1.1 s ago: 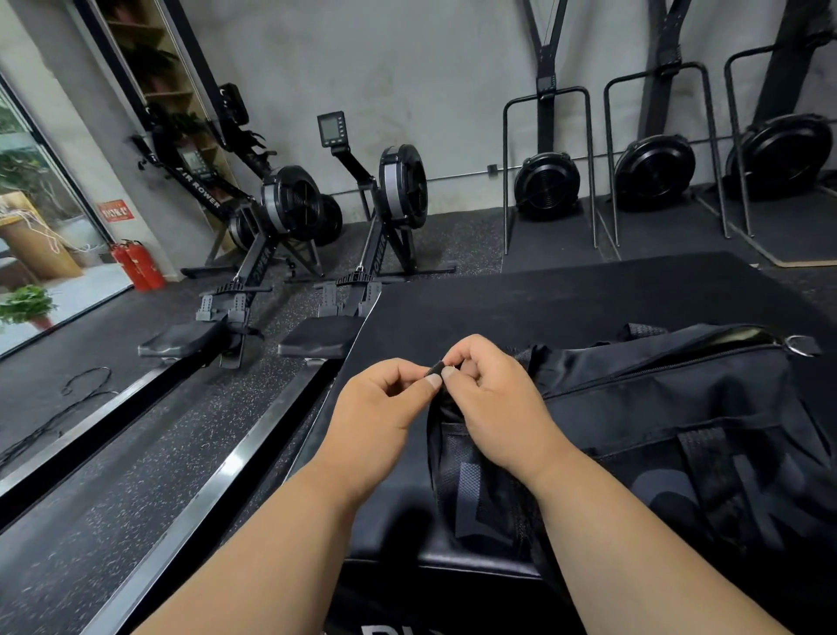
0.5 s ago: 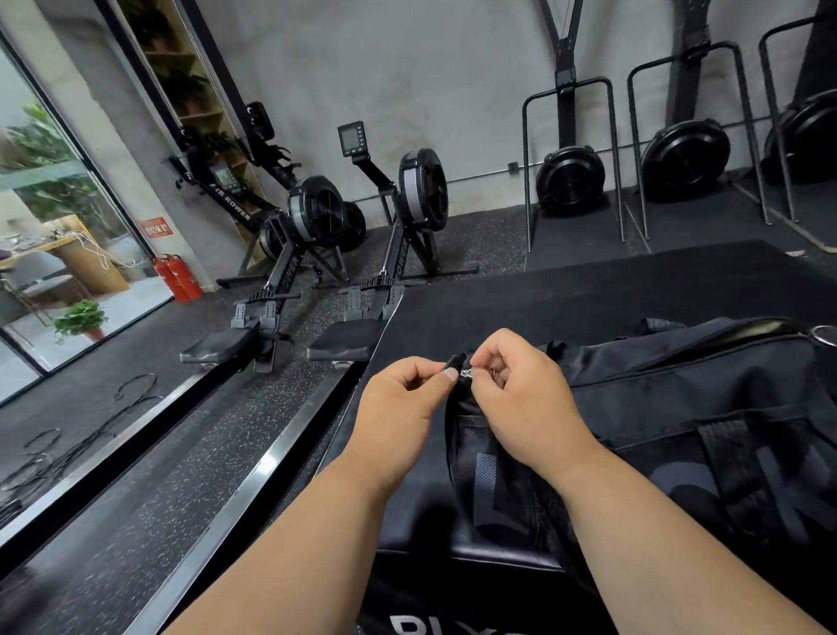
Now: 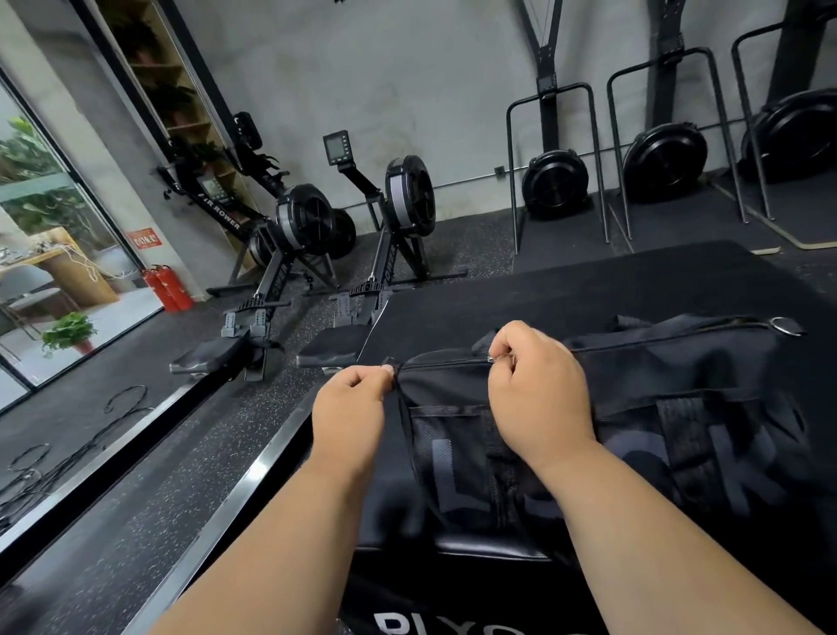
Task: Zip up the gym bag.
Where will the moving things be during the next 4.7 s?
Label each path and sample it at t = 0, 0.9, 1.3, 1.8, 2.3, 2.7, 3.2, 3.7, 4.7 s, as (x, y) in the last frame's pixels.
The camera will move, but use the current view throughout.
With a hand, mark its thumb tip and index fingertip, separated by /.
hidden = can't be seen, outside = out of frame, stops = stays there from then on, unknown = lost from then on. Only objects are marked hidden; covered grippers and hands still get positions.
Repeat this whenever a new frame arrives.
black duffel gym bag: (608, 419) (597, 421) (615, 422) (594, 424) (548, 382) (534, 399) (530, 434) (530, 434) (518, 361)
left hand: (389, 371)/(393, 381) (493, 374)/(480, 382) (503, 374)/(465, 345) (467, 399)/(455, 418) (445, 362)/(399, 343) (502, 431)/(484, 387) (448, 533)/(428, 483) (462, 533)/(464, 502) (477, 312)/(483, 333)
right hand: (513, 360)/(499, 359) (757, 334)/(731, 327) (770, 329)/(786, 306) (722, 371)/(713, 381) (649, 350)/(684, 304) (643, 393)/(666, 360) (657, 526)/(682, 457) (627, 544)/(624, 486) (564, 305)/(563, 350)

